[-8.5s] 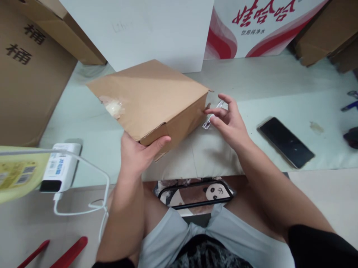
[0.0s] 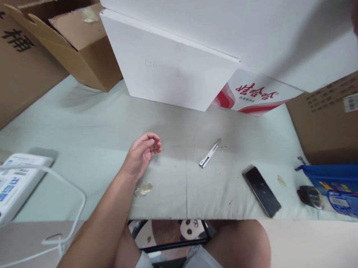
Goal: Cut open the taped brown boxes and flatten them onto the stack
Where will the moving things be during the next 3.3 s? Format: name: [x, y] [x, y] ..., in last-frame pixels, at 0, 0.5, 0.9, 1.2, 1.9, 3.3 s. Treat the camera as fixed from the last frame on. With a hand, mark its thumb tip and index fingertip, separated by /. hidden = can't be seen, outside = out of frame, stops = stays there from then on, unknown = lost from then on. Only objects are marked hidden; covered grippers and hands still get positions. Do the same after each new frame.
brown cardboard box with taped seam: [77, 45] [77, 45] [77, 45] [77, 45] [82, 63] [192, 148]
left hand: [158, 141]/[157, 140] [160, 138]/[158, 138] [144, 139]/[146, 137] [101, 137]/[110, 135] [37, 137]/[46, 142] [154, 150]/[147, 146]

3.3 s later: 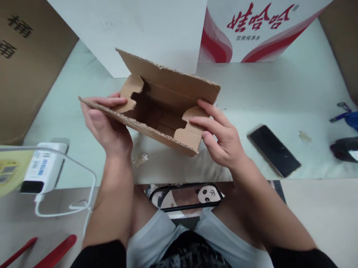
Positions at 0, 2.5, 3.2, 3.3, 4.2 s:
brown cardboard box with taped seam: [157, 106] [169, 106] [170, 107] [174, 108] [189, 123]
silver and white utility knife: [203, 122] [203, 122] [205, 119] [207, 117] [224, 122]
left hand: [82, 103]/[107, 112] [146, 142]/[152, 114] [150, 151]/[159, 122] [161, 161]/[163, 124] [188, 178]/[187, 140]
right hand: [201, 132]/[189, 122] [200, 136]/[188, 113] [206, 125]/[205, 118] [208, 122]/[206, 118] [221, 123]/[211, 120]

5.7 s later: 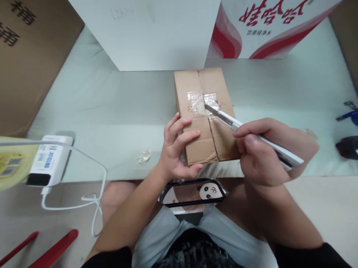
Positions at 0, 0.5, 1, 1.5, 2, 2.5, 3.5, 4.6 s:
brown cardboard box with taped seam: [206, 114] [209, 114] [210, 112] [167, 95] [188, 104] [196, 105] [197, 101] [183, 127]
silver and white utility knife: [252, 136] [262, 144] [304, 120] [226, 114] hidden hidden hidden hidden
left hand: [202, 170]/[201, 134] [202, 169]/[201, 134] [199, 169]/[195, 130] [111, 118]/[131, 103] [145, 116]/[150, 116] [159, 131]/[150, 107] [160, 119]/[138, 101] unknown
right hand: [246, 136]/[229, 142] [254, 141]/[238, 150] [305, 121]/[294, 119] [215, 126]/[219, 112] [227, 112]/[223, 113] [235, 103]/[227, 89] [228, 126]/[217, 95] [249, 112]/[223, 101]

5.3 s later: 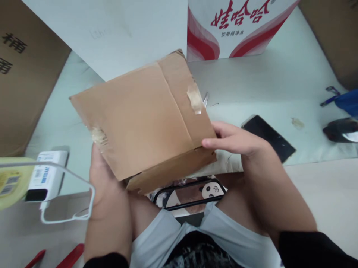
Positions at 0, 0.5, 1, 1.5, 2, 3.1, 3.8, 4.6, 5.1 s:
brown cardboard box with taped seam: [148, 123] [163, 134] [155, 115] [149, 112] [148, 112] [155, 97] outside [290, 39] [290, 39]
left hand: [104, 131]/[120, 129] [121, 120]/[131, 122] [125, 120]/[124, 118] [118, 119]/[117, 114] [117, 120]/[117, 111] [108, 119]/[118, 112] [89, 129]/[88, 133] [71, 133]/[76, 140] [36, 149]/[40, 157]
right hand: [200, 146]/[188, 138] [198, 126]/[199, 98] [204, 111]/[204, 101] [208, 110]/[202, 110] [210, 108]/[202, 117] [191, 129]/[195, 132] outside [233, 96]/[233, 88] [86, 96]/[72, 92]

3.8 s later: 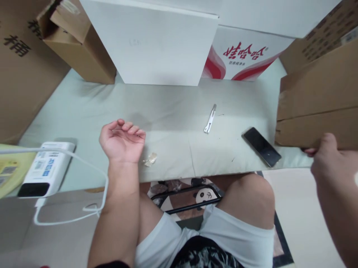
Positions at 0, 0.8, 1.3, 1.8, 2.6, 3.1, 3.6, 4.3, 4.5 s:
brown cardboard box with taped seam: [319, 100] [275, 75] stops
brown cardboard box with torn flap: [81, 46] [81, 46] [81, 46] [82, 44] [74, 51] [98, 84] [161, 122] [166, 132] [166, 131]
left hand: [119, 121]/[118, 125] [104, 122]/[105, 130] [63, 134]/[65, 143] [71, 134]/[67, 142] [56, 135]/[52, 142] [48, 137]/[46, 145] [120, 111]/[121, 107] [147, 119]/[155, 107] [147, 119]/[152, 107]
right hand: [323, 132]/[338, 143] [240, 109]/[240, 103] [115, 91]/[101, 86] [103, 81]/[94, 74] [99, 80]/[79, 50] [124, 110]/[109, 79] [196, 141]/[189, 119] [217, 136]/[198, 120] [214, 135]/[199, 121]

